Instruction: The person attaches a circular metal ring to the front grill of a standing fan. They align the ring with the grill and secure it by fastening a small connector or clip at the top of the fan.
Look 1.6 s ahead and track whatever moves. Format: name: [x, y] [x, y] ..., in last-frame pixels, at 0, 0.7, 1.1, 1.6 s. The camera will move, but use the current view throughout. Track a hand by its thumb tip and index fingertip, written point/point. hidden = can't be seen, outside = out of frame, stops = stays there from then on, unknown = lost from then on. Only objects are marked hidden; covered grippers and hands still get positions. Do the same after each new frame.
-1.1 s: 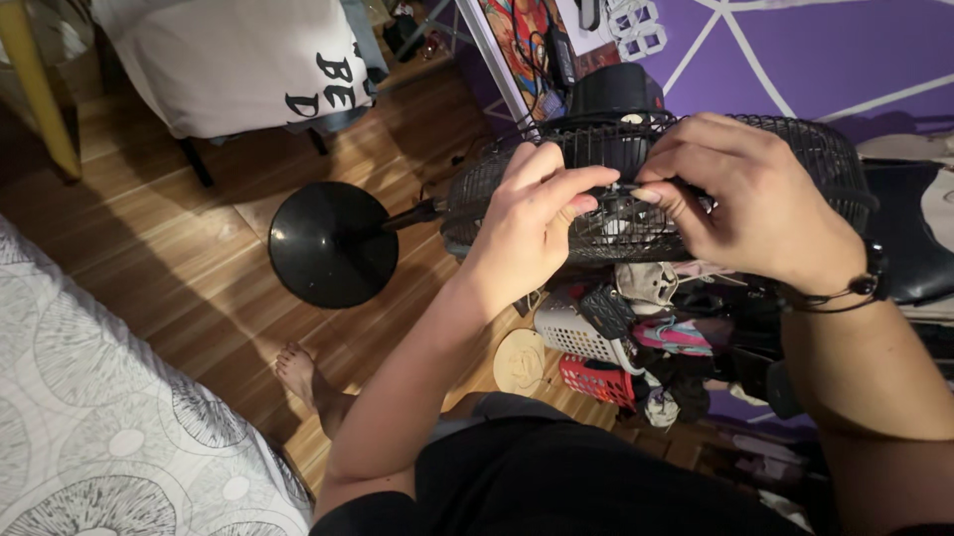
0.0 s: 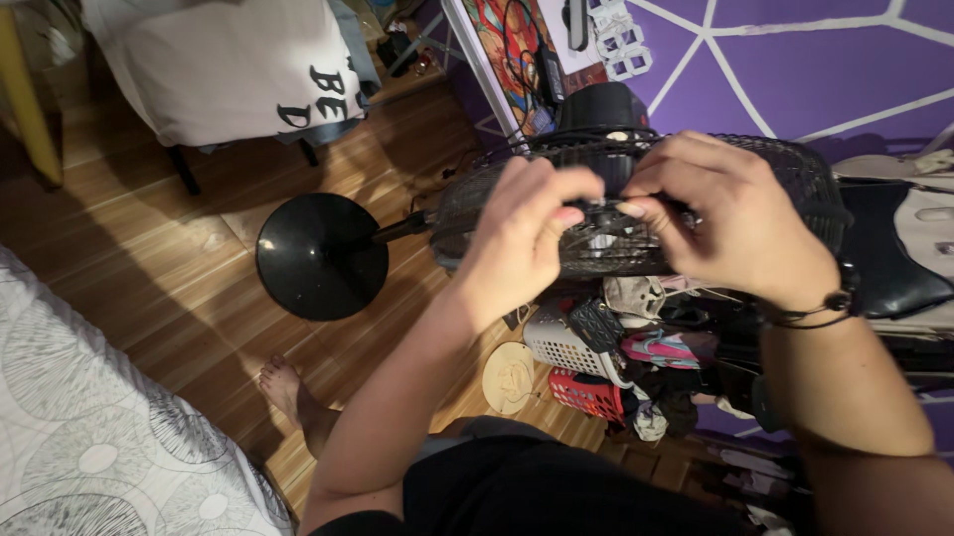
black metal fan grill ring: [626, 204] [662, 210] [657, 213] [658, 228]
left hand: [573, 210]/[593, 190] [575, 217]/[599, 202] [565, 220]/[590, 213] [567, 221]/[577, 220]

